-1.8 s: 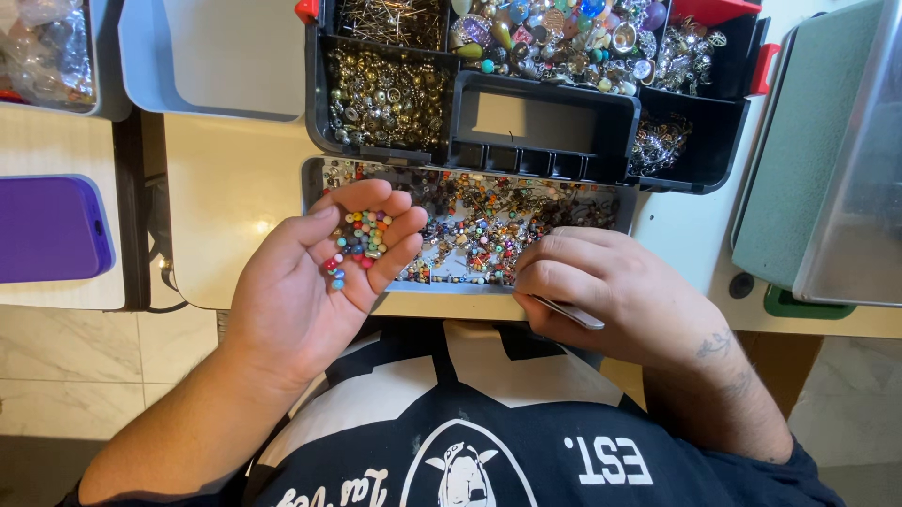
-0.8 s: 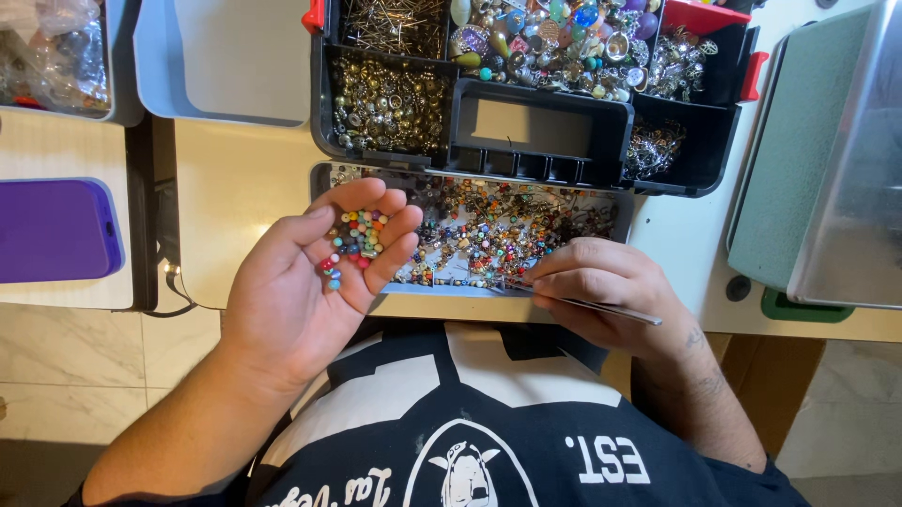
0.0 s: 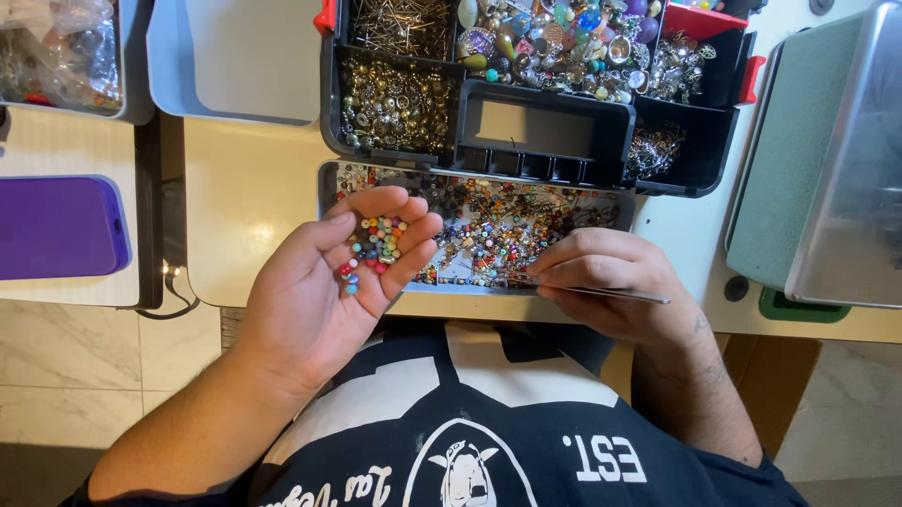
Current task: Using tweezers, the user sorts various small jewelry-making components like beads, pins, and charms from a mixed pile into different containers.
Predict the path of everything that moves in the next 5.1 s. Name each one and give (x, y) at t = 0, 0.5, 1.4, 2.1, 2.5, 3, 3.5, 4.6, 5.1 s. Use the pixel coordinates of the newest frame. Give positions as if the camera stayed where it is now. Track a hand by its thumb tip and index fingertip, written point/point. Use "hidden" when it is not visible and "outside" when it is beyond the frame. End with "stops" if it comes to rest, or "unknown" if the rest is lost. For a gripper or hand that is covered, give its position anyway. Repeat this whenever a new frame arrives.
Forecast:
metal tweezers: (581, 289) (609, 291) (560, 289) (608, 279) (614, 289) (596, 297) (601, 296) (605, 276) (584, 277)
handful of colorful round beads: (374, 248) (407, 254) (385, 230) (412, 249) (396, 244) (387, 243) stops
left hand: (355, 220)/(399, 200) (403, 230)/(440, 207) (373, 205)/(410, 182) (406, 221)/(448, 204) (385, 217)/(424, 203) (376, 214)/(404, 205) (377, 217)/(408, 209) stops
right hand: (549, 293)/(544, 285) (567, 289)/(579, 267) (532, 301)/(526, 289) (566, 280)/(578, 266) (567, 282)/(575, 275) (546, 282)/(559, 277) (552, 275)/(562, 274) (549, 273)/(563, 266) (534, 271)/(543, 263)

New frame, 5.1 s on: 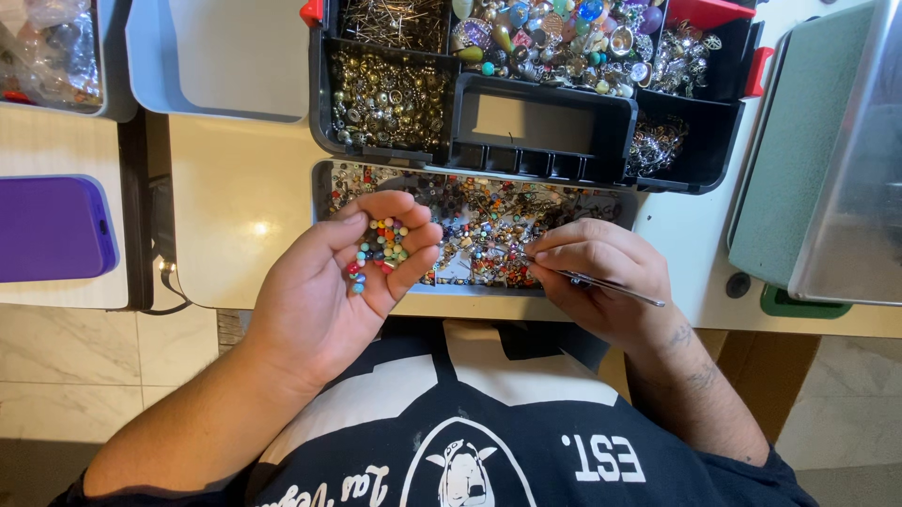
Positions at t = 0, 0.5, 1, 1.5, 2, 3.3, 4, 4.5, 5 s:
metal tweezers: (585, 279) (590, 284) (596, 284) (634, 300) (581, 275) (598, 257) (598, 253) (651, 292) (597, 255)
handful of colorful round beads: (378, 248) (379, 249) (384, 249) (402, 251) (394, 249) (391, 246) (396, 247) (415, 246) (382, 229)
left hand: (365, 220)/(404, 206) (366, 221)/(405, 206) (372, 223)/(411, 206) (395, 225)/(438, 205) (381, 222)/(422, 202) (377, 220)/(419, 202) (383, 223)/(427, 199) (409, 220)/(458, 197) (371, 207)/(404, 183)
right hand: (534, 272)/(542, 265) (537, 275)/(548, 270) (541, 277)/(551, 269) (577, 286)/(586, 275) (527, 267)/(538, 264) (540, 246)/(553, 242) (546, 243)/(559, 241) (590, 279)/(599, 264) (544, 244)/(556, 238)

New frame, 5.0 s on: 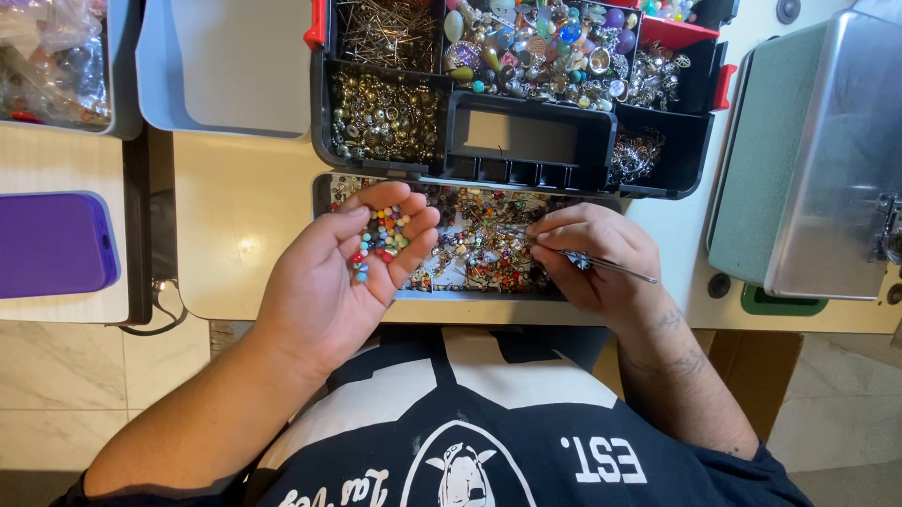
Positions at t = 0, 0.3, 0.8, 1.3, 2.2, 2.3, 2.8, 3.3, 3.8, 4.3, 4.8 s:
metal tweezers: (585, 258) (576, 260) (571, 257) (567, 260) (614, 256) (633, 269) (606, 240) (567, 246) (623, 278) (655, 275) (621, 276)
handful of colorful round beads: (379, 238) (378, 237) (383, 237) (383, 238) (388, 242) (396, 246) (364, 236) (359, 233) (384, 243) (386, 243) (302, 250)
left hand: (368, 217)/(399, 193) (367, 216)/(398, 192) (370, 214)/(408, 195) (371, 214)/(408, 195) (374, 217)/(415, 199) (382, 220)/(424, 200) (346, 211)/(382, 186) (345, 213)/(370, 187) (369, 222)/(403, 198) (373, 211)/(407, 190) (282, 227)/(290, 210)
right hand: (535, 249)/(546, 243) (533, 247)/(541, 244) (533, 246)/(539, 243) (528, 250)/(534, 242) (565, 252)/(575, 243) (577, 266)/(585, 248) (545, 228)/(556, 219) (518, 234)/(529, 225) (557, 257)/(572, 244) (642, 287)/(633, 257) (589, 277)/(590, 257)

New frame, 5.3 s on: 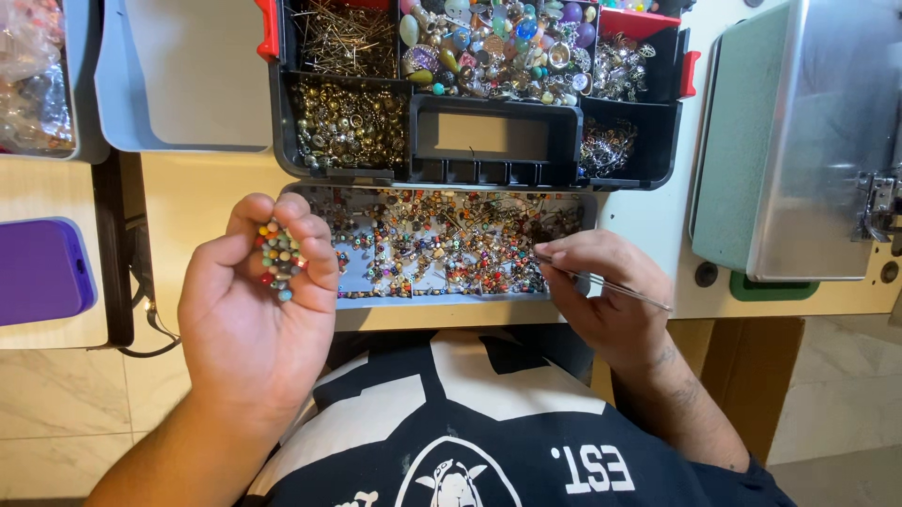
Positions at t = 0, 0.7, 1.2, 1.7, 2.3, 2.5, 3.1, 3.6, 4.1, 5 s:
metal tweezers: (595, 279) (572, 272) (604, 274) (544, 331) (624, 213) (612, 201) (559, 223) (548, 196) (611, 221) (636, 235)
handful of colorful round beads: (280, 258) (321, 269) (388, 293) (375, 285) (413, 261) (419, 255) (414, 252) (403, 251) (426, 249) hidden
left hand: (254, 233)/(263, 214) (304, 248)/(317, 229) (373, 264)/(406, 262) (358, 247)/(385, 242) (404, 226)/(438, 233) (415, 222)/(448, 228) (409, 222)/(441, 226) (396, 220)/(431, 221) (418, 199)/(459, 211) outside
right hand: (545, 266)/(555, 261) (528, 265)/(538, 259) (575, 277)/(603, 264) (524, 324)/(546, 334) (596, 209)/(620, 199) (583, 196)/(607, 187) (527, 224)/(558, 213) (511, 198)/(535, 178) (578, 214)/(609, 202) (610, 228)/(638, 225)

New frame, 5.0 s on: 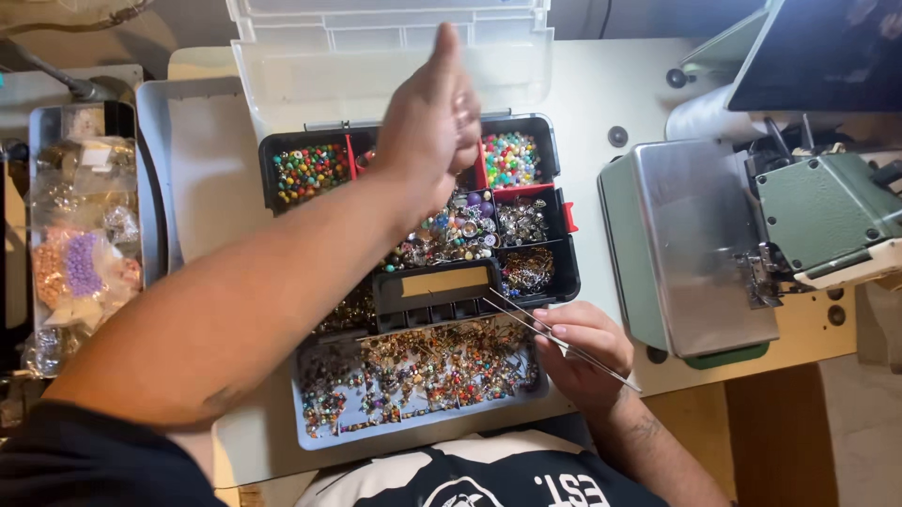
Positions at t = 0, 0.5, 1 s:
left hand: (446, 32)/(450, 112) (576, 83)/(529, 113) (569, 148)/(549, 158)

